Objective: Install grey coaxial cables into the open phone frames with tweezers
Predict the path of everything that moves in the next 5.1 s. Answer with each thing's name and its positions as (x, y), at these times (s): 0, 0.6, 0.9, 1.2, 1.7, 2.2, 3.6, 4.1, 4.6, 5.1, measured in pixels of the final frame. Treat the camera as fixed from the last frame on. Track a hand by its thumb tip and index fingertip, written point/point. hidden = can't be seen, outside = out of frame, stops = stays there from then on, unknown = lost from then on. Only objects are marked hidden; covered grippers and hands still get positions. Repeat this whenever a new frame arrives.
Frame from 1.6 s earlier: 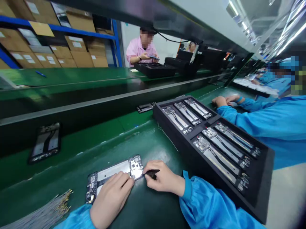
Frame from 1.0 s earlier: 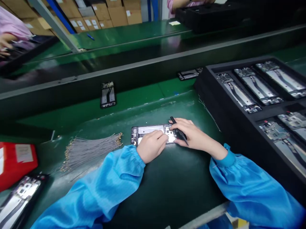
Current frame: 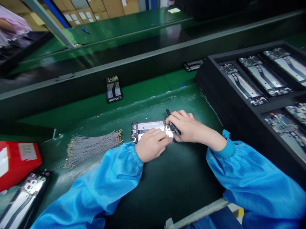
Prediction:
black tweezers: (174, 123) (175, 123) (172, 122) (173, 122) (171, 122) (167, 122) (170, 119) (177, 107) (173, 109) (165, 125)
open phone frame: (155, 131) (153, 129) (152, 130) (153, 130) (152, 130) (151, 131) (153, 132) (119, 86) stops
open phone frame: (114, 89) (114, 89) (114, 89) (114, 89) (114, 89) (114, 89) (114, 89) (114, 89) (147, 74) (154, 118)
left hand: (165, 142)/(171, 140) (159, 141)/(168, 139) (158, 141)/(167, 140) (159, 142)/(167, 139) (157, 141)/(165, 142) (158, 140)/(164, 143) (159, 141)/(162, 132) (129, 97)/(121, 87) (158, 91)/(157, 90) (129, 140)/(134, 129)
right hand: (176, 133)/(169, 125) (175, 134)/(169, 125) (174, 134)/(168, 124) (173, 134)/(168, 124) (168, 135)/(166, 123) (168, 134)/(164, 125) (165, 128)/(164, 121) (170, 109)/(172, 107) (169, 110)/(169, 108) (152, 138)/(151, 133)

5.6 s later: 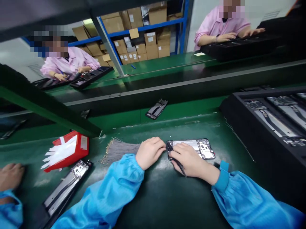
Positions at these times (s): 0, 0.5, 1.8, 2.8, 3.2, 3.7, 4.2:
black tweezers: (177, 163) (181, 148) (183, 147) (178, 158) (182, 146) (180, 152) (219, 150)
open phone frame: (191, 150) (189, 148) (190, 149) (190, 149) (190, 149) (190, 150) (181, 150)
grey coaxial cable: hidden hidden hidden hidden hidden (160, 184) (182, 171)
left hand: (163, 148)/(163, 150) (165, 154)/(167, 155) (166, 153)/(167, 156) (167, 154)/(167, 157) (166, 155)/(166, 156) (168, 159)/(168, 161) (182, 169)/(180, 169)
right hand: (173, 159)/(171, 159) (174, 150)/(170, 149) (174, 148)/(172, 150) (172, 156)/(170, 159) (174, 147)/(173, 150) (174, 151)/(173, 153) (209, 150)/(208, 152)

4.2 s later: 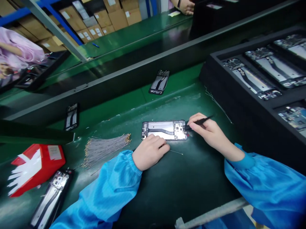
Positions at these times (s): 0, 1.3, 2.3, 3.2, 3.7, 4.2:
black tweezers: (200, 122) (202, 136) (201, 142) (187, 132) (186, 132) (184, 129)
grey coaxial cable: (168, 149) (177, 141) (176, 142) hidden hidden hidden
left hand: (168, 148)/(167, 148) (173, 144)/(171, 145) (173, 143)/(172, 144) (171, 137)/(176, 135) (170, 141)/(178, 139) (170, 146)/(179, 144)
right hand: (191, 124)/(190, 127) (190, 141)/(188, 140) (189, 144)/(188, 143) (184, 138)/(177, 131) stops

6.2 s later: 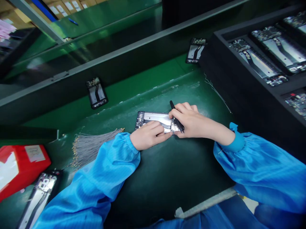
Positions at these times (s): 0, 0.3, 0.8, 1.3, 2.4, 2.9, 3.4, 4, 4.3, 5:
black tweezers: (177, 117) (175, 117) (174, 114) (171, 116) (171, 118) (170, 117) (171, 105) (171, 100) (158, 128) (156, 129)
open phone frame: (160, 123) (160, 123) (158, 127) (155, 128) (153, 127) (155, 128) (155, 110) (160, 70) stops
open phone frame: (97, 93) (97, 93) (97, 93) (97, 93) (97, 93) (97, 93) (118, 84) (122, 91) (143, 115) (171, 122)
left hand: (167, 136)/(171, 134) (165, 136)/(171, 134) (164, 137)/(170, 136) (164, 135)/(170, 135) (162, 131)/(166, 132) (162, 135)/(166, 138) (139, 100)/(139, 94) (142, 104)/(139, 98) (145, 143)/(146, 130) (132, 138)/(135, 138)
right hand: (177, 131)/(172, 120) (174, 131)/(171, 120) (175, 128)/(169, 118) (173, 129)/(168, 120) (170, 129)/(167, 120) (171, 129)/(168, 121) (168, 117)/(168, 106) (167, 106)/(165, 100) (155, 135)/(150, 127) (153, 131)/(147, 129)

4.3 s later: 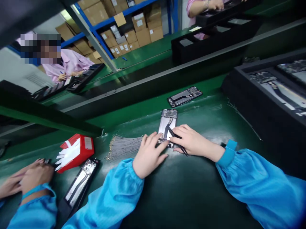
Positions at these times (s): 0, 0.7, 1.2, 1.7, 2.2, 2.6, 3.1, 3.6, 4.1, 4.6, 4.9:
black tweezers: (177, 141) (176, 142) (180, 134) (181, 133) (180, 134) (180, 134) (177, 142) (229, 126) (224, 146) stops
open phone frame: (167, 127) (191, 137) (191, 136) (191, 136) (191, 136) (191, 136) (191, 136) (190, 136) (179, 139) stops
left hand: (165, 153)/(167, 141) (154, 146)/(156, 146) (165, 142)/(166, 143) (165, 142)/(166, 144) (165, 141)/(166, 144) (166, 142)/(166, 144) (166, 142)/(166, 144) (164, 144)/(171, 141) (182, 156)/(181, 156) (187, 150)/(186, 151) (187, 149)/(186, 151)
right hand: (174, 147)/(170, 139) (173, 143)/(168, 140) (173, 138)/(171, 137) (172, 137)/(172, 136) (171, 138)/(171, 137) (171, 138)/(171, 138) (170, 142)/(170, 143) (218, 127)/(218, 128) (210, 146)/(208, 143) stops

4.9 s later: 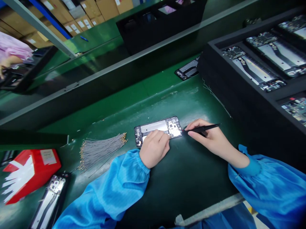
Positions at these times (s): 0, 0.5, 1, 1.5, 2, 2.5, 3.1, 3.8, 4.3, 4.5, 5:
black tweezers: (201, 129) (200, 130) (198, 136) (184, 125) (181, 126) (179, 123) (178, 123) (176, 123) (173, 122) (172, 121) (170, 123)
left hand: (168, 140)/(168, 141) (168, 140)/(167, 142) (168, 140)/(168, 141) (169, 136)/(171, 135) (171, 139)/(177, 135) (171, 142)/(178, 139) (164, 141)/(171, 138) (164, 141)/(172, 139) (162, 140)/(168, 141) stops
right hand: (189, 132)/(188, 130) (189, 133)/(187, 131) (188, 138)/(186, 138) (181, 130)/(174, 126) (180, 132)/(172, 127) (179, 132)/(171, 125) (181, 132)/(171, 126) (178, 133)/(170, 125) (173, 134)/(168, 124) (172, 134)/(168, 123) (171, 134)/(166, 125)

